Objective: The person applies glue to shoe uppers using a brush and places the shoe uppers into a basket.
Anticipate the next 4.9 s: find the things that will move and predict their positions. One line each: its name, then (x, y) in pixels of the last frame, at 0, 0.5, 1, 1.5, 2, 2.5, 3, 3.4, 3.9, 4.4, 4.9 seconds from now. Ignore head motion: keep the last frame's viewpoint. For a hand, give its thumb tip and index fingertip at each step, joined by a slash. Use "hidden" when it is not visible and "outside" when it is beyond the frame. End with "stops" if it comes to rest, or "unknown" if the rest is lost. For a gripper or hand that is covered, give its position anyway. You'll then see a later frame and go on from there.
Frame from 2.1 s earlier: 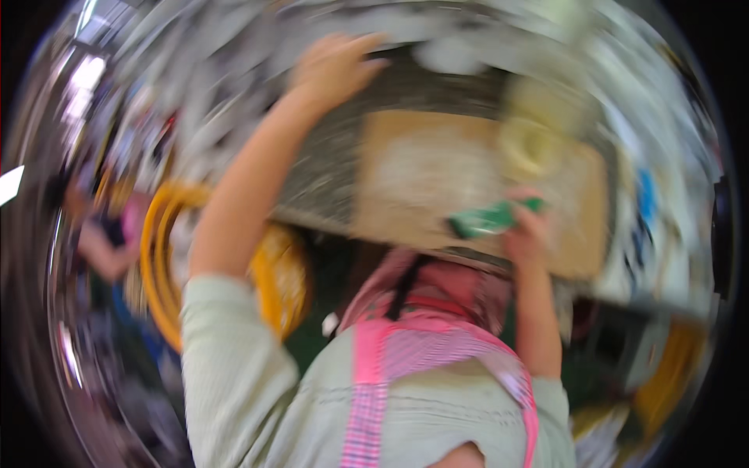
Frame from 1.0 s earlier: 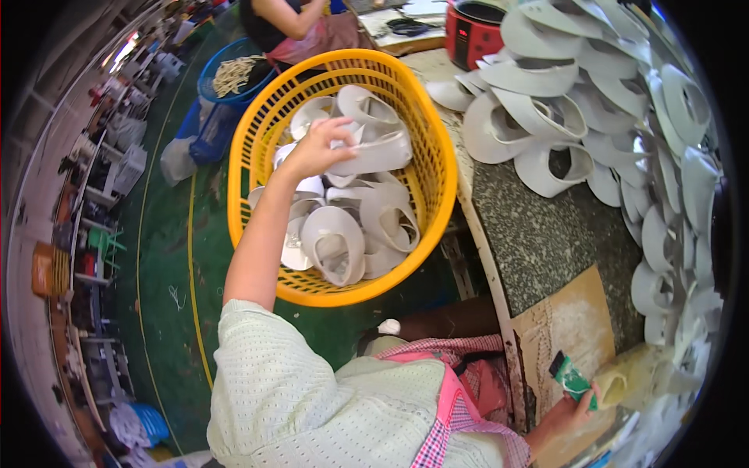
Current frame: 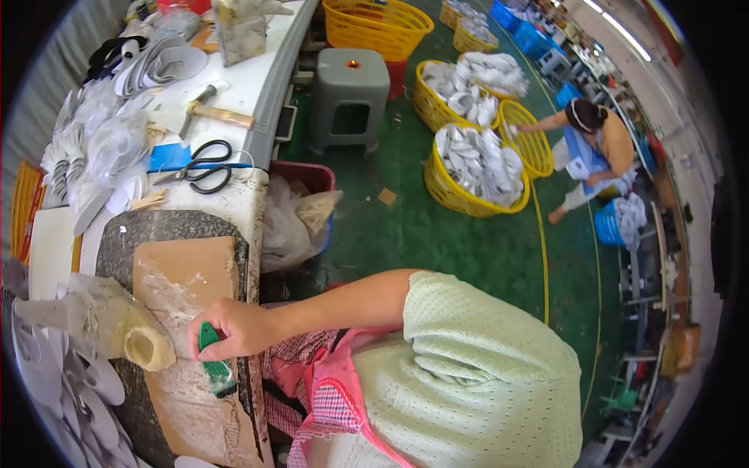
green glue brush: (215, 360) (217, 346) (223, 339) (231, 335) (233, 334) (234, 345) (239, 348) (235, 354) (166, 349) (137, 337) (176, 427)
white shoe upper: (194, 462) hidden hidden hidden hidden hidden hidden hidden outside (199, 443) (205, 440)
left hand: outside outside (219, 425)/(221, 426) (198, 435)/(216, 434) (182, 442)/(215, 443) (188, 442)/(195, 440) (155, 453)/(188, 447) (177, 448)/(183, 448) outside outside/(223, 462) (244, 452)/(233, 460)
right hand: (207, 358)/(202, 354) (209, 346)/(207, 341) (215, 339)/(209, 334) (224, 336)/(218, 330) (226, 334)/(218, 329) (229, 347)/(222, 340) (233, 345)/(227, 340) (227, 355)/(219, 350) (156, 331)/(150, 330) (131, 325)/(125, 326) (170, 414)/(165, 421)

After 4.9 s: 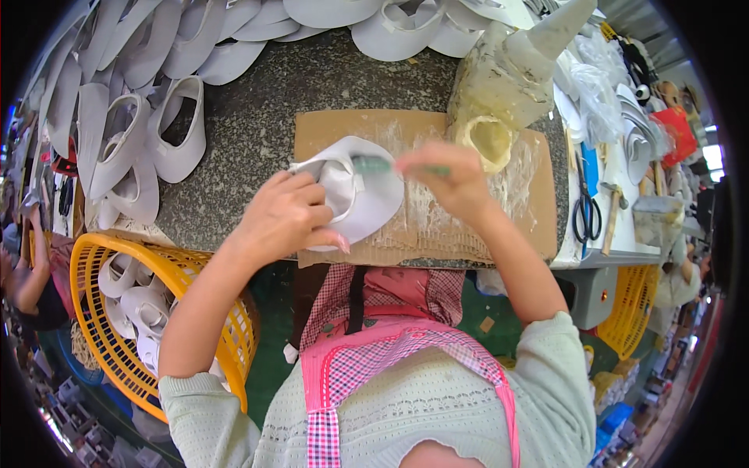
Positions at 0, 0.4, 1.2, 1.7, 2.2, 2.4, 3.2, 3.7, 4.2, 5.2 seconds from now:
green glue brush: (396, 166) (410, 226) (504, 182) (433, 165) (382, 244) (383, 187) (516, 200) (424, 180) (446, 226) (395, 235)
white shoe upper: (349, 191) (345, 189) (209, 127) (329, 173) (311, 163) (305, 155) (325, 177) (358, 184) (354, 181) (344, 204)
left hand: (339, 249)/(316, 226) (328, 256)/(319, 231) (194, 138)/(181, 114) (304, 173)/(337, 181) (217, 173)/(301, 154) (214, 157)/(299, 141) (334, 189)/(333, 154) (248, 151)/(349, 138) (396, 177)/(396, 163) (285, 243)/(277, 235)
right hand: (416, 164)/(409, 153) (427, 227)/(419, 218) (532, 185)/(530, 173) (454, 164)/(450, 149) (402, 250)/(394, 245) (408, 194)/(410, 184) (528, 198)/(527, 190) (443, 198)/(445, 193) (458, 234)/(459, 223) (411, 253)/(408, 247)

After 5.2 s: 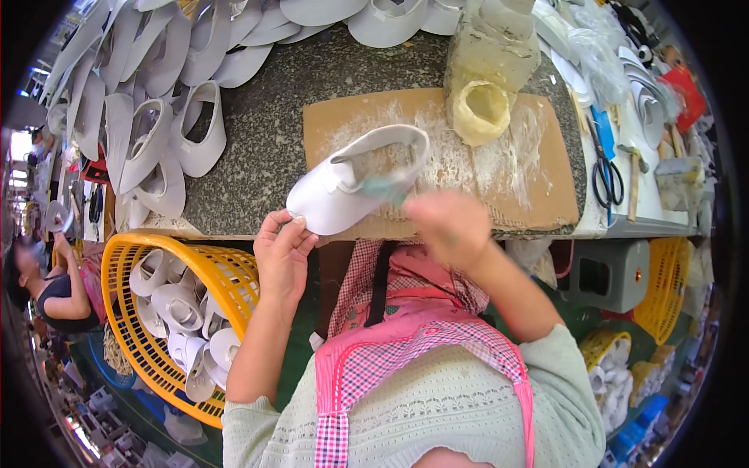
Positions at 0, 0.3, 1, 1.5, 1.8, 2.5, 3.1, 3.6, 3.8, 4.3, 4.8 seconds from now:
green glue brush: (400, 197) (446, 170) (540, 150) (405, 169) (363, 181) (531, 157) (415, 130) (354, 133) (354, 178) (377, 183) (449, 205)
white shoe upper: (355, 179) (369, 166) (330, 130) (320, 121) (326, 137) (384, 122) (363, 144) (355, 160) (358, 161) (364, 161) (358, 153)
left hand: (301, 220)/(293, 213) (311, 211)/(310, 197) (282, 164)/(291, 133) (287, 105)/(295, 94) (295, 122)/(305, 111) (381, 217)/(383, 202) (355, 217)/(372, 196) (345, 231)/(358, 211) (346, 236)/(357, 217) (349, 235)/(355, 220) (345, 211)/(352, 200)
right hand: (420, 216)/(414, 205) (464, 191)/(457, 184) (556, 150)/(556, 141) (426, 188)/(416, 177) (380, 200)/(368, 191) (552, 149)/(549, 139) (422, 120)/(421, 117) (374, 143)/(362, 136) (375, 191)/(362, 190) (403, 190)/(392, 185) (466, 190)/(460, 183)

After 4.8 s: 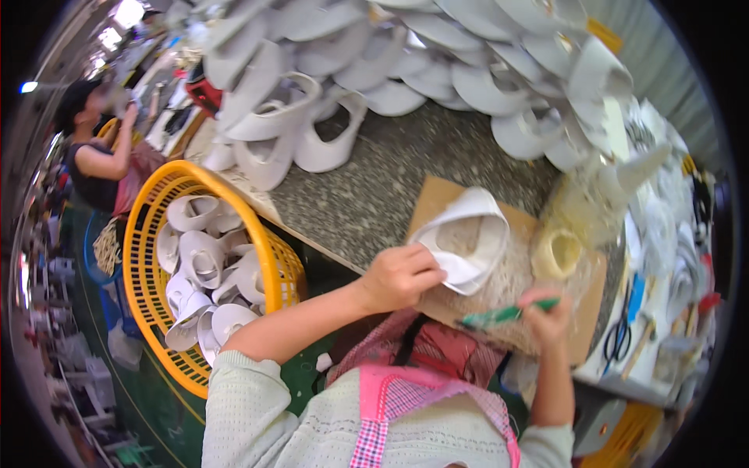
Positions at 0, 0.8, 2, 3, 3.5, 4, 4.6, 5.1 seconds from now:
green glue brush: (506, 314) (482, 316) (536, 299) (582, 281) (584, 267) (512, 276) (504, 305) (609, 268)
white shoe upper: (463, 240) outside hidden hidden hidden hidden hidden hidden
white shoe upper: hidden hidden hidden (433, 227) (418, 246) (449, 255) (454, 254) (435, 216)
left hand: (428, 278)/(440, 274) outside (166, 44)/(155, 49) (358, 241)/(367, 242) (395, 270)/(396, 238) (421, 282)/(436, 270) (440, 291)/(442, 275) (447, 236)/(445, 228)
right hand: (523, 308)/(521, 300) (495, 315)/(494, 306) (556, 300)/(553, 290) (595, 280)/(598, 271) (610, 270)/(612, 264) (537, 267)/(538, 259) (527, 299)/(524, 293) (607, 275)/(609, 267)

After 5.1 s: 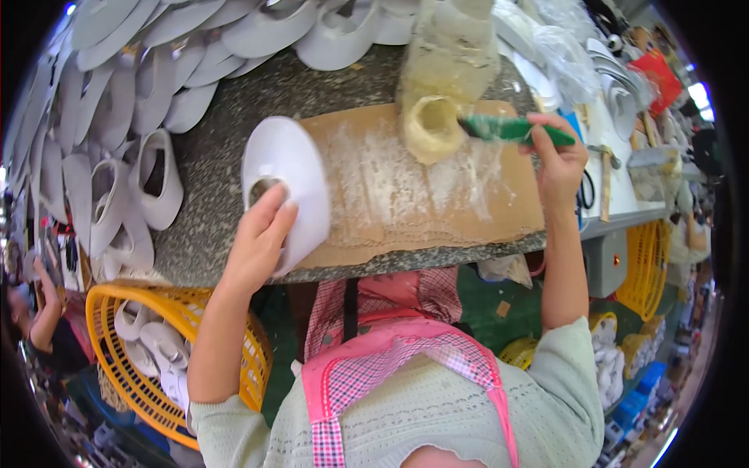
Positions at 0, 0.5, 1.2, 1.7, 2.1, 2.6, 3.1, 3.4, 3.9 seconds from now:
green glue brush: (515, 131) (363, 242) (503, 123) (464, 160) (420, 151) (380, 199) (412, 181) (368, 272) (384, 261)
white shoe upper: (284, 191) (272, 189) (279, 191) (280, 199) (296, 193) (302, 193) (298, 205) (310, 200) (294, 211)
left hand: (296, 210)/(295, 199) (196, 188)/(288, 173) (307, 254)/(299, 242) (328, 231)/(331, 194) (261, 165)/(308, 134) (162, 212)/(286, 143) (273, 147)/(319, 145) (275, 146)/(318, 143) (249, 232)/(230, 212)
right hand: (517, 140)/(514, 129) (385, 232)/(375, 226) (513, 134)/(511, 126) (504, 163)/(501, 146) (456, 160)/(459, 146) (409, 220)/(403, 216) (424, 186)/(423, 174) (389, 270)/(384, 265) (386, 267)/(384, 258)

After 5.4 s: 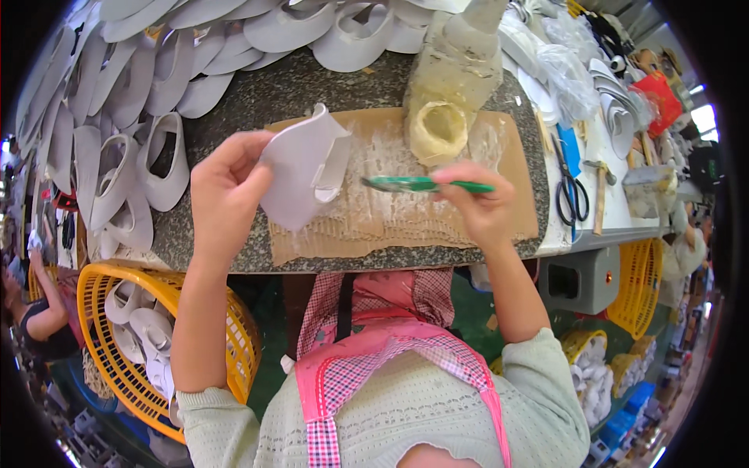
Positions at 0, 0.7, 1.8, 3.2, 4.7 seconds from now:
green glue brush: (424, 185) (479, 149) (355, 196) (429, 215) (464, 196)
white shoe upper: (304, 167) (324, 119) (340, 192) (341, 170) hidden
left hand: (265, 162)/(276, 141) (273, 181)/(295, 139) (315, 264)/(323, 244) (309, 213)/(314, 205) (139, 332)/(125, 323)
right hand: (444, 181)/(440, 173) (495, 151)/(494, 141) (368, 198)/(359, 189) (442, 204)/(440, 195) (492, 187)/(482, 176)

